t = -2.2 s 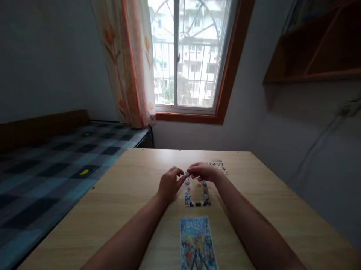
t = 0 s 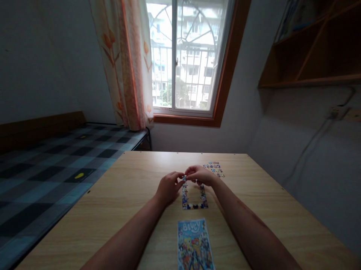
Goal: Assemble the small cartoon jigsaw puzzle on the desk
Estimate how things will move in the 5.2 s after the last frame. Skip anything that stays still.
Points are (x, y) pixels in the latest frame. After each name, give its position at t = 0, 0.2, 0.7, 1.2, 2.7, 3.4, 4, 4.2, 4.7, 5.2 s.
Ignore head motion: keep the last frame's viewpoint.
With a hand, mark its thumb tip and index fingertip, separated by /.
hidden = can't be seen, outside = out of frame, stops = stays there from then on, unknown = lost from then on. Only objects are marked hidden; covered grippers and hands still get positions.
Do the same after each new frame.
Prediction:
right hand: (185, 180)/(185, 176) (186, 179)/(186, 177) (185, 178)/(184, 176) (192, 177)/(191, 178) (193, 171)/(191, 171) (191, 180)/(189, 180) (192, 172)/(190, 172) (196, 167)/(194, 168) (195, 179)/(192, 176) (193, 180)/(191, 178)

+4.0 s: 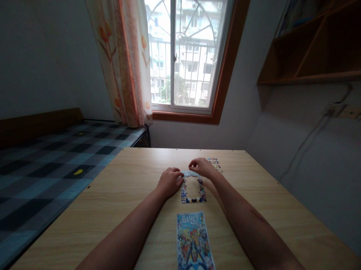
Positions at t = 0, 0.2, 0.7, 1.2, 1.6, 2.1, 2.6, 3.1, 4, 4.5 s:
left hand: (183, 179)/(184, 176) (183, 179)/(184, 177) (182, 175)/(185, 173) (185, 177)/(187, 174) (185, 178)/(188, 175) (186, 176)/(188, 175) (182, 179)/(186, 180) (182, 182)/(190, 183) stops
right hand: (190, 168)/(188, 168) (195, 163)/(193, 164) (193, 175)/(190, 172) (192, 175)/(189, 174) (192, 176)/(189, 175) (192, 175)/(189, 175) (194, 178)/(191, 180) (194, 181)/(191, 183) stops

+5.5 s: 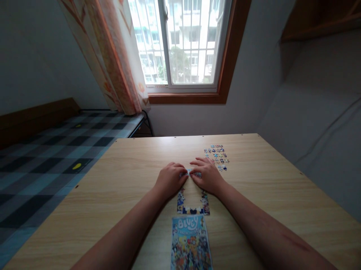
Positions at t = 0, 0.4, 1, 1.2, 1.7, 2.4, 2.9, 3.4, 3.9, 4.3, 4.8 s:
left hand: (186, 176)/(187, 176) (187, 175)/(187, 175) (187, 175)/(187, 177) (187, 175)/(187, 176) (187, 174)/(187, 176) (181, 171)/(180, 163) (181, 171)/(181, 163) (181, 171)/(181, 163) (179, 169)/(180, 165) (180, 174)/(189, 174) (184, 174)/(190, 177)

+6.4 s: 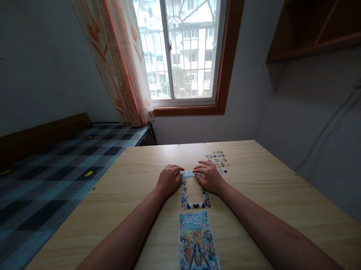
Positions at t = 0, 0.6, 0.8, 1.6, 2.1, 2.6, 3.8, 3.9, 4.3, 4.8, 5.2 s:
left hand: (178, 173)/(184, 172) (187, 178)/(189, 176) (187, 177)/(188, 176) (187, 175)/(186, 176) (186, 173)/(185, 176) (181, 171)/(183, 170) (183, 177)/(186, 176) stops
right hand: (195, 175)/(192, 174) (194, 177)/(189, 177) (194, 177)/(189, 176) (194, 176)/(189, 176) (193, 176)/(188, 176) (195, 176)/(190, 174) (187, 176)/(187, 175) (187, 176)/(187, 176) (187, 176)/(189, 179) (193, 162)/(193, 165) (204, 167)/(204, 170)

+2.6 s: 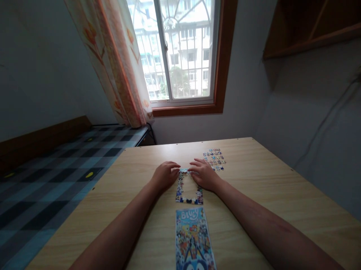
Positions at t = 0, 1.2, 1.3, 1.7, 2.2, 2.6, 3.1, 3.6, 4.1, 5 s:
left hand: (178, 169)/(181, 168) (181, 175)/(183, 174) (181, 175)/(183, 174) (181, 175)/(183, 175) (181, 175)/(183, 175) (181, 175)/(183, 173) (181, 175)/(183, 173) (181, 174)/(183, 172) (180, 172)/(183, 169) (189, 174)/(190, 169)
right hand: (192, 174)/(187, 172) (184, 174)/(184, 173) (185, 174)/(185, 174) (184, 174)/(187, 177) (190, 160)/(190, 163) (201, 164)/(201, 168) (199, 167)/(200, 170) (199, 167)/(199, 170) (197, 167)/(196, 168) (191, 173)/(188, 173)

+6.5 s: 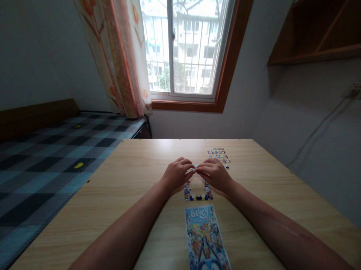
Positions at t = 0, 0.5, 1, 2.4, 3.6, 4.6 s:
left hand: (195, 171)/(196, 170) (183, 164)/(185, 165) (186, 169)/(188, 167) (186, 168)/(188, 167) (184, 166)/(186, 164) (181, 161)/(181, 161)
right hand: (197, 173)/(195, 174) (193, 167)/(190, 169) (191, 170)/(188, 172) (194, 169)/(190, 171) (237, 138)/(233, 137) (240, 150)/(237, 149)

